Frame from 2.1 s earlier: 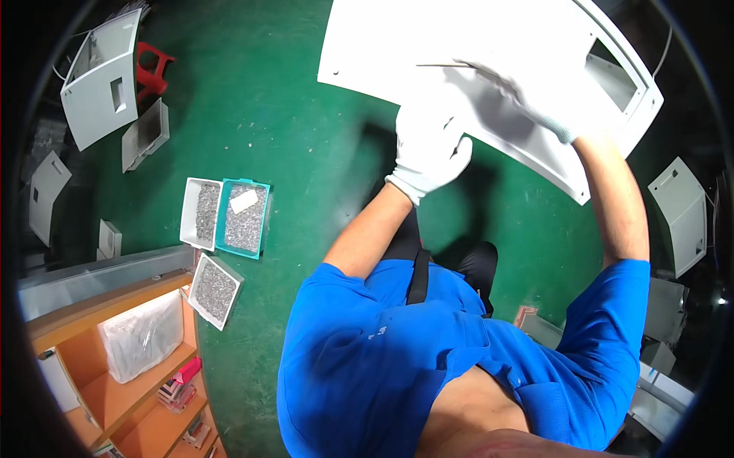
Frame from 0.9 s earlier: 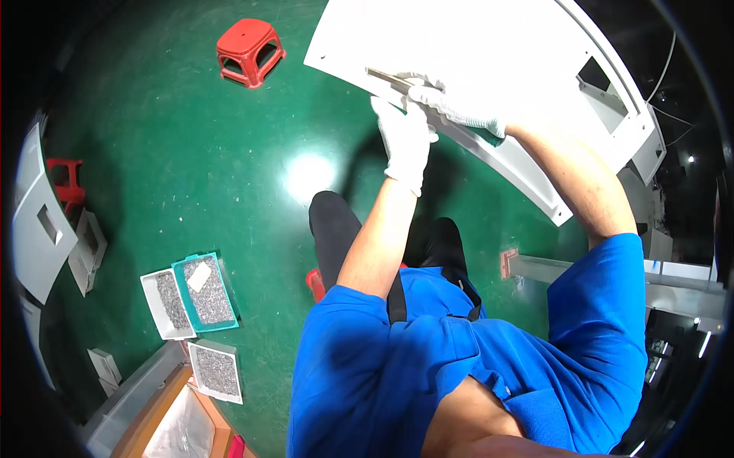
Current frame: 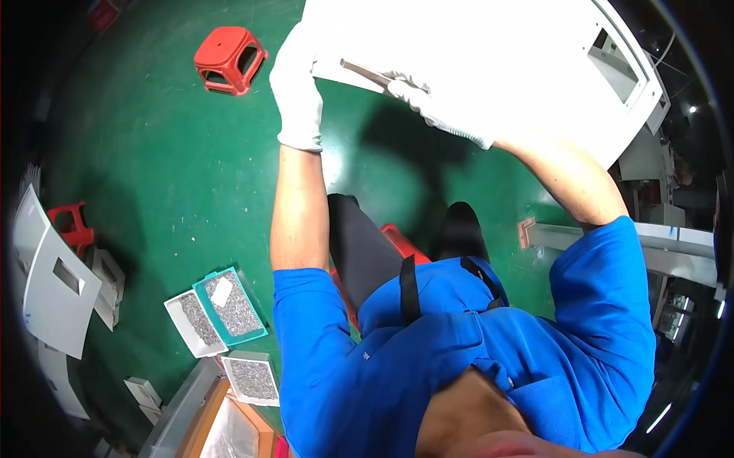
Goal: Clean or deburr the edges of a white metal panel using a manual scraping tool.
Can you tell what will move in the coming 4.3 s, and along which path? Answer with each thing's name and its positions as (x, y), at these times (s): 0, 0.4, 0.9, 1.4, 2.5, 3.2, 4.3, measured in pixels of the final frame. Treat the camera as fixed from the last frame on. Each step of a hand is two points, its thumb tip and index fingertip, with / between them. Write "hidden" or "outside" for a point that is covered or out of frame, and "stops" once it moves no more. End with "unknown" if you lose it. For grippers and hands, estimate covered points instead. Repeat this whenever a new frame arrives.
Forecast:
metal scraper with green handle: (392, 85) (423, 91) (443, 85) (445, 92) (508, 62) (487, 57) (529, 64)
white metal cabinet with rectangular cutout: (482, 52) (497, 64) (502, 73) (512, 79) (553, 67) (552, 101) (569, 102)
left hand: (307, 44)/(309, 28) (336, 53)/(332, 38) (360, 42)/(348, 28) (366, 41)/(372, 30) (501, 83)/(487, 81) (518, 105)/(500, 92) (539, 112)/(524, 106)
right hand: (418, 82)/(403, 66) (426, 85)/(407, 65) (444, 78)/(423, 59) (434, 83)/(437, 94) (513, 71)/(503, 57) (507, 49)/(497, 32) (546, 60)/(539, 46)

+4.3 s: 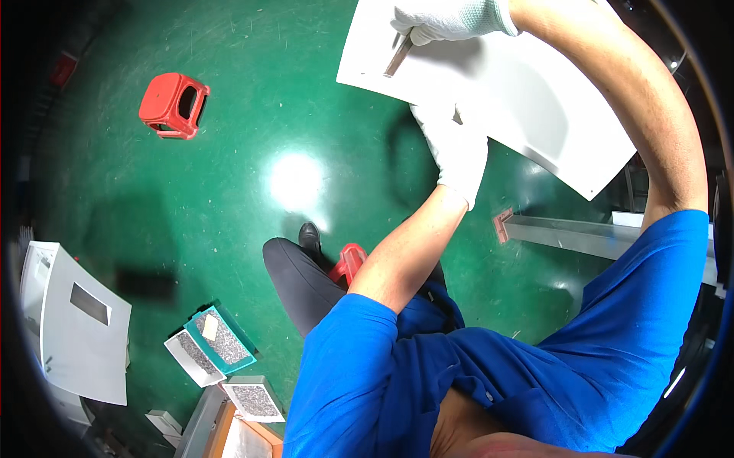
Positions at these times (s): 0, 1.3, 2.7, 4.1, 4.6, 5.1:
metal scraper with green handle: (405, 46) (439, 27) (540, 130) (554, 112) (382, 290) (377, 285)
white metal cabinet with rectangular cutout: (505, 74) (523, 61) (552, 56) (567, 44) (572, 66) (572, 66)
left hand: (461, 99)/(438, 96) (486, 83)/(473, 77) (510, 51)/(513, 57) (429, 187)/(420, 170) (286, 281)/(281, 269) (256, 294)/(254, 281)
right hand: (428, 31)/(419, 13) (467, 27)/(470, 19) (559, 115)/(550, 111) (567, 94)/(559, 94) (371, 274)/(360, 274) (379, 301)/(371, 287)

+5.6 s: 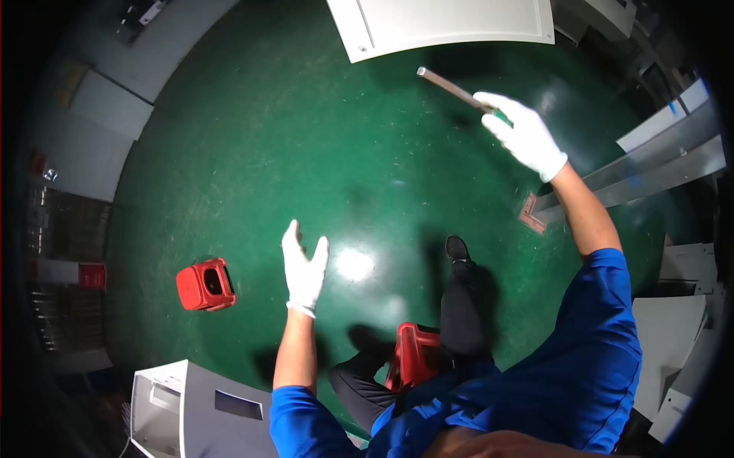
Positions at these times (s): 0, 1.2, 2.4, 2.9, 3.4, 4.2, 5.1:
metal scraper with green handle: (473, 101) (442, 27) (453, 23) (448, 7) (451, 4) (363, 191) (356, 335)
white metal cabinet with rectangular cutout: (442, 19) outside outside outside outside outside outside
white metal cabinet with rectangular cutout: (201, 412) (201, 412) (201, 412) (201, 412) (201, 412) (201, 412) (245, 330)
left hand: (324, 241)/(294, 221) (383, 5)/(359, 3) outside outside (397, 17)/(383, 17) (444, 298)/(441, 296) (335, 404)/(343, 393)
right hand: (486, 118)/(481, 100) (461, 26)/(451, 18) (472, 21)/(470, 23) (456, 21)/(459, 13) (447, 14)/(439, 14) (361, 201)/(348, 202) (343, 341)/(330, 324)

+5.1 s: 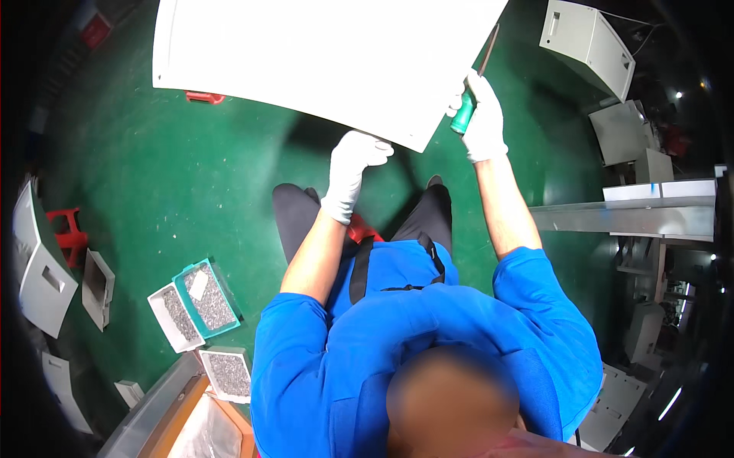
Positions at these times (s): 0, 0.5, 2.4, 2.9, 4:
metal scraper with green handle: (476, 82) (511, 72) (477, 122) (470, 108) (337, 36)
white metal cabinet with rectangular cutout: (327, 57) (346, 51) (381, 17) (388, 20) (428, 25)
left hand: (371, 142)/(377, 144) (352, 98)/(344, 100) (346, 67)/(337, 73) (310, 48)/(302, 49) (372, 56)/(356, 57)
right hand: (472, 76)/(458, 71) (512, 85)/(498, 74) (485, 134)/(483, 121) (485, 120)/(488, 113) (355, 33)/(344, 20)

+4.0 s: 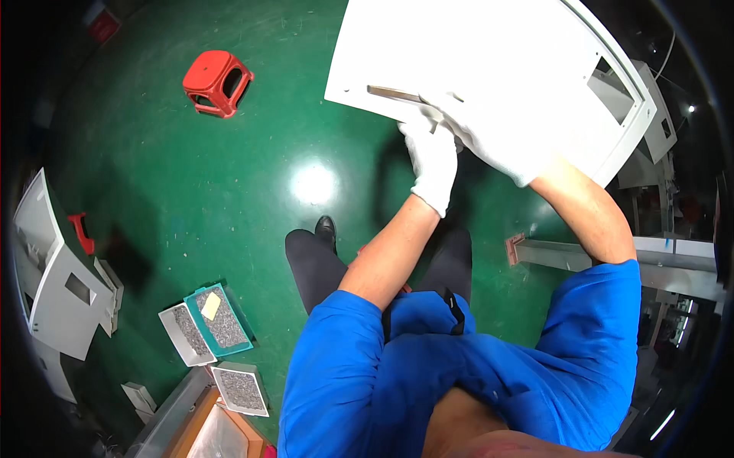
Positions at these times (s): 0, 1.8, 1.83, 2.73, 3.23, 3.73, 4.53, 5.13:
metal scraper with green handle: (419, 98) (501, 73) (509, 77) (529, 110) (521, 80) (571, 76) (548, 76) (539, 82)
white metal cabinet with rectangular cutout: (487, 63) (519, 78) (520, 78) (537, 98) (542, 88) (545, 69) (555, 86) (567, 99)
left hand: (444, 117)/(421, 111) (477, 0)/outside (478, 1)/outside (498, 6)/outside (514, 1)/outside outside (546, 9)/outside (561, 24)/outside
right hand: (443, 102)/(429, 75) (521, 80)/(510, 65) (527, 79)/(516, 63) (543, 119)/(529, 93) (551, 98)/(538, 72) (585, 89)/(577, 62) (562, 94)/(557, 72) (548, 91)/(541, 91)

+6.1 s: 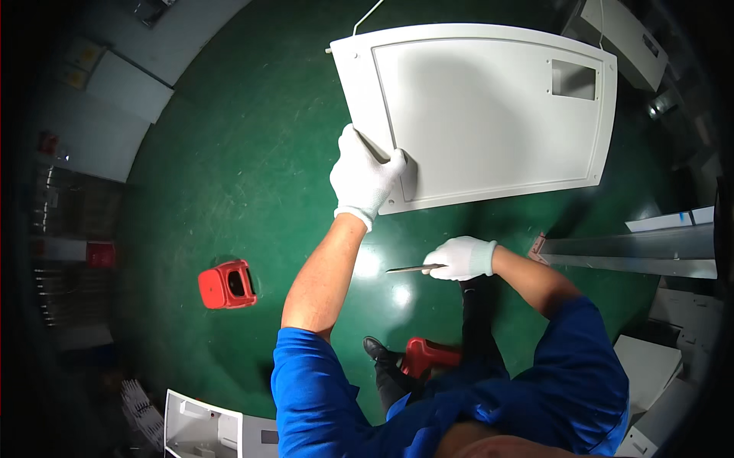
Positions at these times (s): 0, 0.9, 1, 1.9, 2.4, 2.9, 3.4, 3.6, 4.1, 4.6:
metal scraper with green handle: (427, 268) (452, 300) (448, 310) (451, 350) (479, 325) (490, 312) (462, 307) (452, 314) (439, 341) (441, 348)
white metal cabinet with rectangular cutout: (476, 117) (495, 85) (495, 85) (495, 85) (522, 106) (533, 111) (559, 298) stops
white metal cabinet with rectangular cutout: (218, 429) (218, 429) (218, 429) (218, 429) (218, 429) (218, 429) (218, 429) (218, 429) (289, 435) (272, 413)
left hand: (398, 149)/(364, 131) (423, 208)/(388, 186) (433, 253)/(407, 233) (380, 394)/(366, 386) (495, 187)/(510, 157) (460, 96)/(446, 66) (454, 347)/(448, 340) (393, 397)/(385, 390) (317, 454)/(311, 435) (324, 432)/(309, 421)
right hand: (434, 270)/(433, 272) (447, 295)/(445, 292) (442, 307)/(442, 304) (447, 354)/(438, 346) (483, 317)/(471, 316) (496, 312)/(485, 307) (463, 303)/(452, 301) (448, 309)/(441, 311) (431, 340)/(428, 340) (433, 348)/(433, 347)

